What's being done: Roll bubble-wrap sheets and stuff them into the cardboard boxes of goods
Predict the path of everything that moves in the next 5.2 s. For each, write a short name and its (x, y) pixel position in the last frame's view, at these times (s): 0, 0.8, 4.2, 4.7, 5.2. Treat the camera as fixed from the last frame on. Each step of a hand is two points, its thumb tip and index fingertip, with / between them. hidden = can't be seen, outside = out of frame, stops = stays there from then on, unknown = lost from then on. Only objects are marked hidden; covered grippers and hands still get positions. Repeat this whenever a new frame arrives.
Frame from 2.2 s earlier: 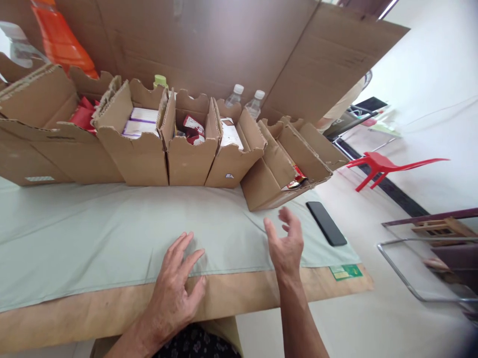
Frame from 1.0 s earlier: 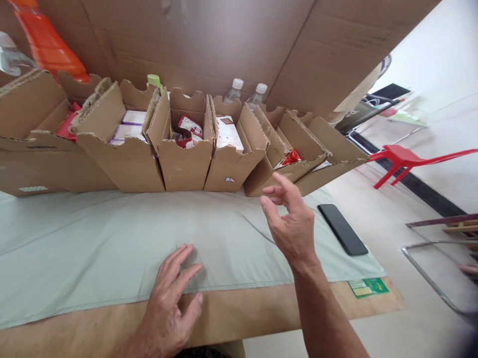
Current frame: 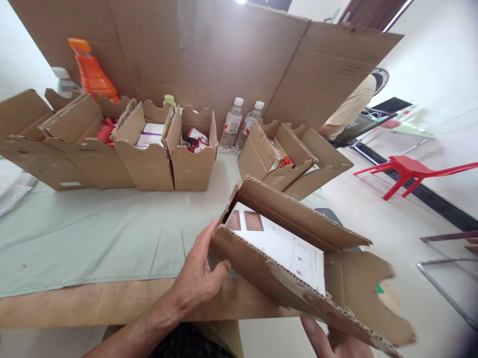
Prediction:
cardboard box with white carton: (299, 264) (185, 188) (176, 181) stops
left hand: (219, 256)/(216, 219) (152, 233)/(131, 209) outside/(9, 226) outside outside

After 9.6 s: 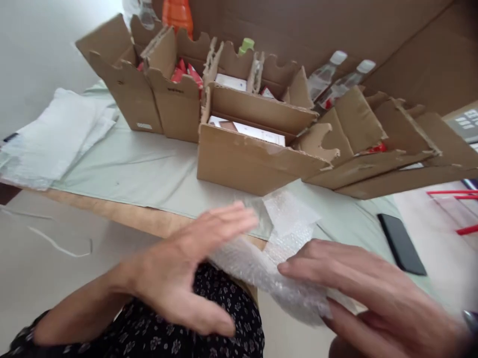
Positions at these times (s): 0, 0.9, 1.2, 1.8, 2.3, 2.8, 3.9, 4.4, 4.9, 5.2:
long bubble-wrap strip: (290, 227) (290, 227) (290, 227) (293, 235) (297, 229) (298, 238) (299, 236) (295, 235) (289, 226) (297, 232)
right hand: (313, 298)/(285, 279) (325, 248)/(318, 241) (324, 242)/(319, 225) (318, 197)/(320, 190) (302, 294)/(291, 279) (314, 283)/(346, 273) (309, 301)/(323, 289) (309, 282)/(306, 273) (299, 270)/(298, 261) (305, 270)/(299, 261)

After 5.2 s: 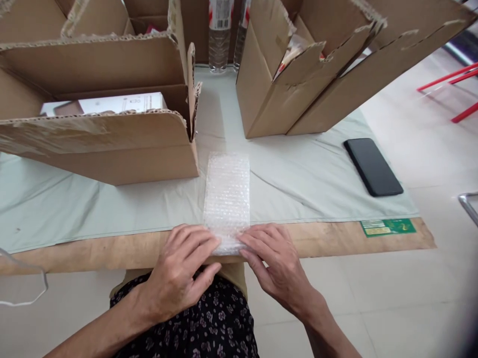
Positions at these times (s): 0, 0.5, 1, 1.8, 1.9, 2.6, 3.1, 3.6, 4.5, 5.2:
cardboard box with white carton: (102, 119) (102, 119) (102, 119) (102, 119) (102, 119) (102, 119) (102, 119) (102, 119) (229, 211) (205, 196)
long bubble-wrap strip: (227, 206) (223, 202) (225, 211) (221, 224) (211, 236) (218, 208) (170, 109) (114, 90) (288, 192) (259, 142)
left hand: (214, 252)/(221, 239) (214, 236)/(215, 218) (210, 224)/(213, 210) (208, 249)/(209, 225) (210, 249)/(213, 226) (162, 243)/(175, 210) (156, 239)/(162, 232) (151, 240)/(158, 235) (157, 253)/(128, 205) (184, 275)/(139, 229)
right hand: (244, 244)/(235, 237) (244, 240)/(236, 231) (243, 240)/(235, 228) (235, 236)/(229, 222) (232, 246)/(223, 231) (237, 225)/(238, 194) (166, 99)/(184, 101) (81, 77)/(169, 127) (264, 227)/(264, 222) (268, 179)/(277, 148)

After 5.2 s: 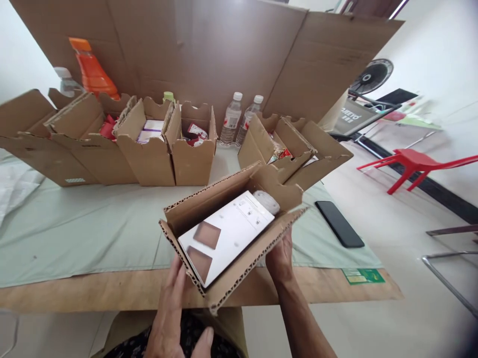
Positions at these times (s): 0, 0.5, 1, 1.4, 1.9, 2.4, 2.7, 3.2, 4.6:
cardboard box with white carton: (232, 234) (232, 229) (232, 224) (267, 239) (263, 209) (254, 181) (241, 163) (236, 154) (232, 130)
cardboard box with dark red pouches: (193, 147) (193, 147) (193, 147) (193, 147) (193, 147) (193, 147) (193, 147) (193, 147) (246, 250)
long bubble-wrap strip: (267, 202) (261, 191) (257, 182) (303, 255) (287, 236) (253, 206) hidden hidden hidden

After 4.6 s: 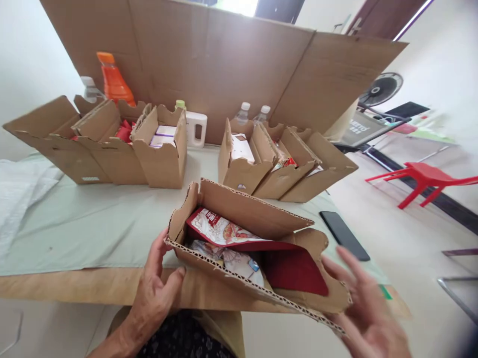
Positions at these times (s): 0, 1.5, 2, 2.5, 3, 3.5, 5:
cardboard box with dark red pouches: (250, 254) (208, 186) stops
wide bubble-wrap sheet: (19, 199) (19, 199) outside (12, 268) (173, 297) (192, 316) (209, 276)
left hand: (179, 262)/(167, 233) (144, 218)/(138, 192) outside (38, 260)/(53, 253) (159, 277)/(163, 282) (180, 273)/(176, 293) (186, 295)/(199, 272)
right hand: (319, 294)/(332, 251) (234, 234)/(239, 220) unknown

